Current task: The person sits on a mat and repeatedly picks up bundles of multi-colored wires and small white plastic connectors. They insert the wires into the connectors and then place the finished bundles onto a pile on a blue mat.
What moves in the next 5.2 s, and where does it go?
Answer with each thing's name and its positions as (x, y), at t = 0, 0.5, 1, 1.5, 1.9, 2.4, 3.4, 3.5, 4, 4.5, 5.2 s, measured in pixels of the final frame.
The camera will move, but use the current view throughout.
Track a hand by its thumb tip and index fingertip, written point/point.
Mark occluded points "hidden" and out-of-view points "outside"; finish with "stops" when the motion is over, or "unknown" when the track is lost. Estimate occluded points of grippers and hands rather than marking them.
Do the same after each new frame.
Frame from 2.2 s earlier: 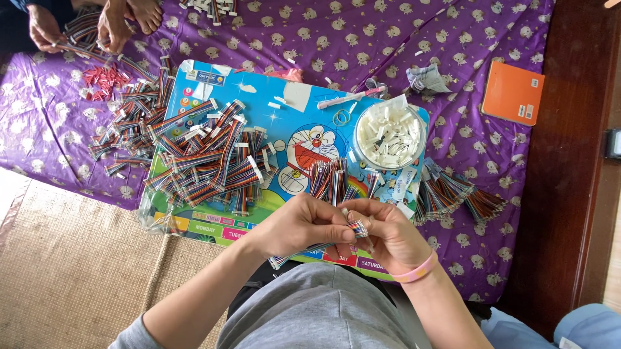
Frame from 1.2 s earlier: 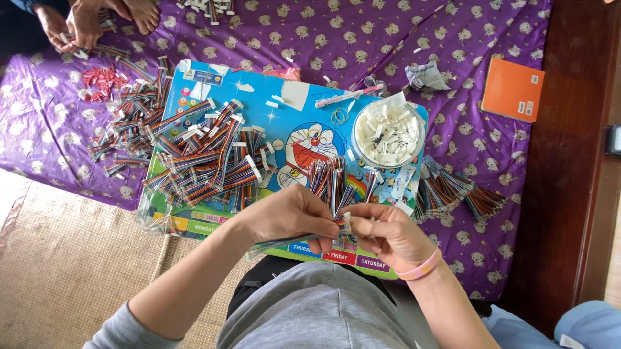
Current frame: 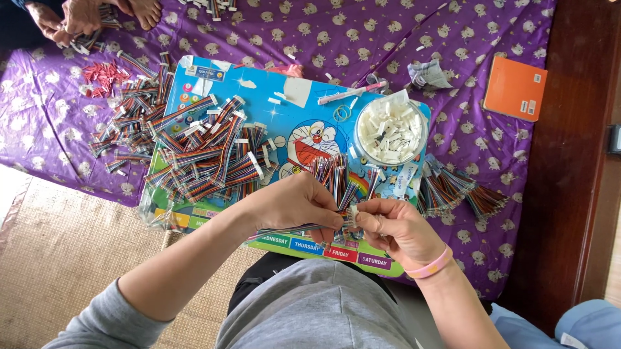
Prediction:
multi-colored wire bundle: (299, 229) (292, 236) (327, 220) (331, 208) (325, 207) (233, 185) (226, 166) stops
small white plastic connector: (353, 214) (348, 221) (349, 219) (353, 208) (344, 208) (261, 173) (262, 157) stops
multi-colored wire bundle: hidden hidden hidden hidden (344, 207) (344, 207) (355, 177) (350, 181) (338, 187) (335, 219) (333, 227)
left hand: (339, 222)/(341, 227) (340, 225)/(341, 235) (334, 224)/(338, 237) (342, 210)/(342, 225) (336, 210)/(330, 220) (290, 205)/(284, 209) (360, 213)/(351, 232) (368, 198)/(362, 216) (334, 147)/(346, 149) (367, 197)/(367, 207) (362, 203)/(359, 213)
right hand: (359, 222)/(351, 212) (352, 226)/(347, 220) (351, 224)/(347, 219) (359, 216)/(356, 208) (349, 216)/(345, 209) (339, 239)/(343, 248) (353, 230)/(355, 236) (350, 232)/(352, 238) (344, 240)/(337, 245) (377, 171)/(381, 217) (368, 169)/(370, 214)

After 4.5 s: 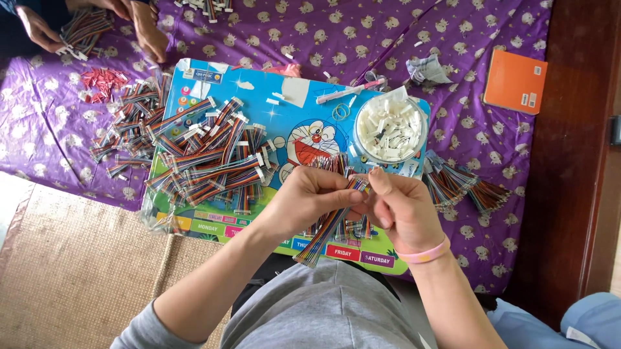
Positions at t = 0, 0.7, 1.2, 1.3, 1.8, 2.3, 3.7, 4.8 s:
multi-colored wire bundle: (330, 223) (328, 232) (323, 227) (321, 224) (317, 234) (299, 236) (294, 239) (289, 239)
small white plastic connector: hidden hidden hidden hidden (359, 203) (353, 211) (352, 226) (352, 228)
left hand: (365, 197)/(366, 207) (360, 203)/(358, 214) (353, 201)/(353, 208) (346, 194)/(347, 200) (351, 218)/(352, 225) (338, 226)/(339, 231) (338, 237)/(340, 241) (336, 237)/(342, 240)
right hand: (375, 170)/(380, 217) (366, 169)/(369, 213) (366, 176)/(366, 208) (376, 169)/(354, 178) (359, 199)/(351, 192) (363, 216)/(354, 207) (359, 231)/(352, 217) (357, 235)/(351, 222)

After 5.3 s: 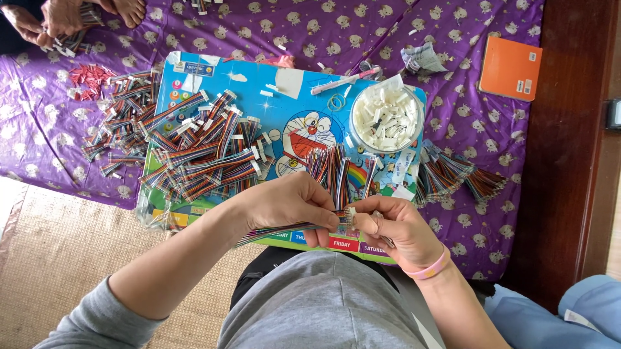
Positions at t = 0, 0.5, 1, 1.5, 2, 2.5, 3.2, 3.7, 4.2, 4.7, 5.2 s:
multi-colored wire bundle: (291, 228) (289, 233) (299, 225) (313, 229) (315, 229) (308, 224) (313, 225) (311, 219) (304, 210) (308, 211) (323, 223)
small white plastic connector: (351, 216) (350, 220) (347, 215) (349, 220) (352, 222) (349, 224) (353, 216) (358, 214) (355, 206) (353, 204) (354, 212)
left hand: (336, 224)/(339, 230) (333, 227)/(336, 233) (338, 221)/(339, 232) (334, 219)/(339, 234) (339, 204)/(336, 220) (333, 216)/(329, 232) (341, 200)/(337, 213) (341, 212)/(335, 222) (343, 210)/(332, 218) (344, 213)/(333, 219) (338, 206)/(331, 219)
right hand: (356, 222)/(350, 212) (352, 223)/(347, 213) (345, 222)/(345, 213) (349, 225)/(349, 218) (354, 226)/(350, 221) (348, 231)/(349, 224) (354, 221)/(352, 217) (361, 220)/(357, 214) (356, 214)/(355, 208) (356, 210)/(353, 203) (357, 218)/(353, 210)

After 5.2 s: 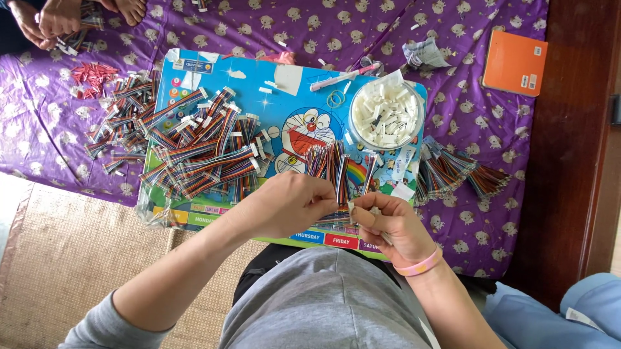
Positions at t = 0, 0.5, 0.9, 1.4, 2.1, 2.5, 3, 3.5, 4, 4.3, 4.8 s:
multi-colored wire bundle: (315, 219) (315, 219) (263, 173) (224, 158) stops
small white plastic connector: (350, 208) (353, 209) (304, 172) (243, 126) stops
multi-colored wire bundle: (370, 177) (370, 177) (370, 177) (366, 188) (364, 154) (355, 146) (336, 160) (322, 173) (318, 205) (323, 210) (319, 218)
left hand: (334, 203)/(328, 215) (338, 202)/(329, 217) (284, 180)/(282, 189) (305, 178)/(308, 172) (357, 187)/(351, 193) (363, 193)/(370, 209) (347, 165)/(360, 172) (322, 143)/(339, 145) (345, 189)/(341, 198) (352, 190)/(346, 202) (358, 192)/(354, 203)
right hand: (355, 215)/(351, 207) (360, 216)/(354, 209) (370, 198)/(364, 205) (354, 225)/(368, 234) (361, 207)/(361, 221) (358, 210)/(370, 231) (346, 218)/(351, 233) (342, 226)/(329, 220) (353, 158)/(339, 166) (357, 163)/(349, 177) (350, 170)/(348, 180)

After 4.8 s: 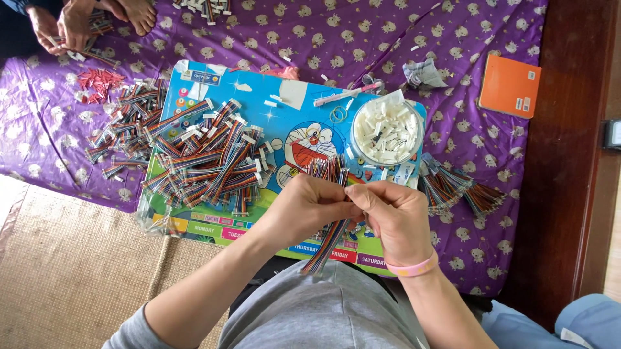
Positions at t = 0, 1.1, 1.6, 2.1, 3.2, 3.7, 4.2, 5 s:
multi-colored wire bundle: (331, 236) (333, 215) (320, 243) (314, 244) (303, 244) (302, 244) (301, 244) (295, 248)
small white plastic connector: hidden hidden (352, 209) (353, 213) (360, 229) (357, 231) (357, 232) (351, 233)
left hand: (362, 209)/(358, 220) (350, 201)/(354, 205) (354, 234)/(354, 241) (352, 230)/(353, 237) (344, 245)/(346, 246) (343, 248)/(346, 249) (342, 245)/(347, 248) (337, 245)/(338, 249)
right hand: (355, 187)/(352, 196) (367, 180)/(346, 180) (359, 209)/(354, 196) (351, 212)/(347, 201) (368, 229)/(357, 220) (366, 231)/(358, 222) (364, 232)/(356, 223) (359, 236)/(351, 228)

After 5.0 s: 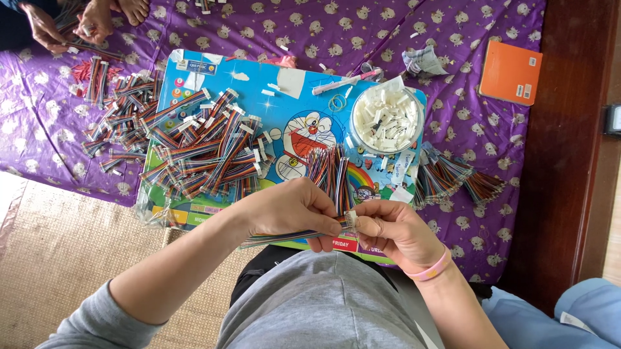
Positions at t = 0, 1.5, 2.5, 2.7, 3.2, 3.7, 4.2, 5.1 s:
multi-colored wire bundle: (296, 235) (294, 230) (298, 226) (299, 225) (326, 201) (221, 156) (225, 152) (225, 152)
small white plastic connector: (352, 219) (351, 215) (341, 218) (339, 220) (349, 198) (260, 143) stops
multi-colored wire bundle: hidden hidden hidden hidden hidden (344, 190) (342, 189) (346, 155)
left hand: (339, 231)/(340, 235) (338, 224)/(340, 230) (331, 225)/(331, 238) (332, 226)/(328, 239) (337, 205)/(326, 216) (259, 153)/(255, 135) (325, 206)/(322, 205) (346, 204)/(350, 213)
right hand: (361, 223)/(352, 214) (355, 217)/(352, 209) (345, 224)/(340, 216) (340, 226)/(337, 220) (352, 206)/(350, 198) (345, 218)/(353, 225) (329, 227)/(347, 234) (351, 211)/(347, 218)

